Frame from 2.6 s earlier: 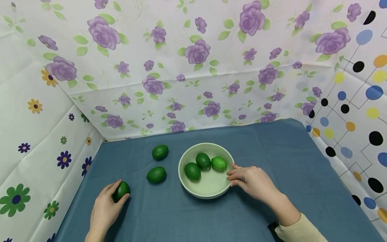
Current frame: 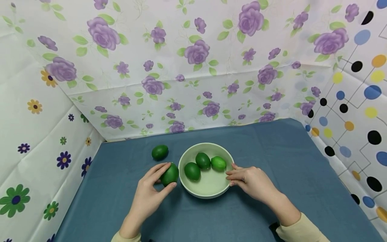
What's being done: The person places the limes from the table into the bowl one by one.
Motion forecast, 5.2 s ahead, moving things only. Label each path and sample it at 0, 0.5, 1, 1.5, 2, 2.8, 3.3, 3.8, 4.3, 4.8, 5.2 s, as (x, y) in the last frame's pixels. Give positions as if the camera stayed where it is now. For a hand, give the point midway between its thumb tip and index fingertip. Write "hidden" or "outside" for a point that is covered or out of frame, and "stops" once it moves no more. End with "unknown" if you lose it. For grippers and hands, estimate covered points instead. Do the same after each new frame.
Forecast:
dark green lime: (169, 175) (184, 174) (193, 175) (199, 177) (206, 176) (213, 177) (217, 178) stops
left hand: (173, 172) (187, 171) (196, 172) (202, 174) (209, 173) (216, 174) stops

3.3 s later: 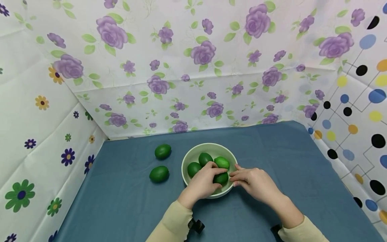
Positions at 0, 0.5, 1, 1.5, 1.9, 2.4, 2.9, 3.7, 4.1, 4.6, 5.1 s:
left hand: (222, 176) (222, 175) (221, 174) (221, 175) (219, 174) (219, 174) (217, 171) (209, 168) (198, 167) (182, 169) (170, 168)

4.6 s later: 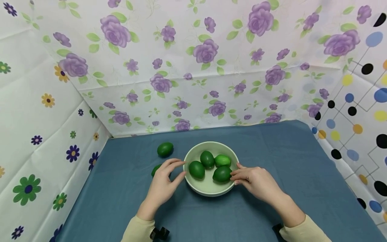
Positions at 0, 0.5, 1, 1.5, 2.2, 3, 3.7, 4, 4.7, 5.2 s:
left hand: (184, 167) (172, 166) (165, 167) (162, 168) (164, 168) stops

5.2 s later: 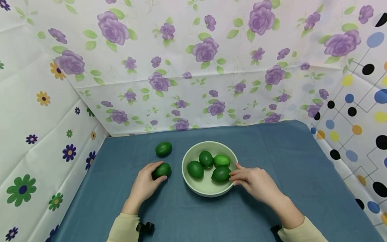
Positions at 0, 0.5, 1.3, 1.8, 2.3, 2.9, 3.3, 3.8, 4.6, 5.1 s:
dark green lime: (161, 171) (162, 168) (164, 169) (167, 167) (170, 167) (173, 168) (174, 168) (176, 168) (177, 169) (181, 171)
left hand: (164, 168) (164, 166) (167, 165) (170, 164) (172, 164) (175, 165) (177, 165) (178, 166) (181, 166) (183, 168)

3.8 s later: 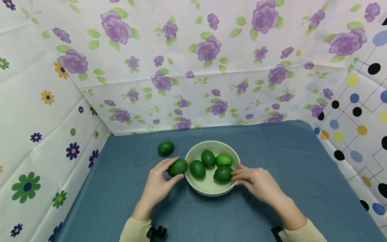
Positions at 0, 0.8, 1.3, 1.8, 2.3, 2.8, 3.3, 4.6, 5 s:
dark green lime: (178, 167) (179, 168) (183, 170) (188, 171) (193, 173) (197, 175) (200, 177) (204, 181) (205, 182)
left hand: (180, 165) (183, 165) (185, 168) (191, 169) (195, 172) (199, 173) (202, 175) (207, 177) (207, 177)

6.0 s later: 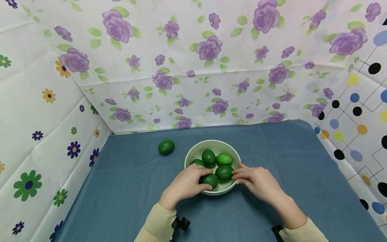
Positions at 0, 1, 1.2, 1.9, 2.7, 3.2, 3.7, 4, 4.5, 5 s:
left hand: (211, 179) (211, 178) (210, 177) (210, 175) (209, 169) (199, 161) (187, 155) (181, 153) (171, 149) (167, 144)

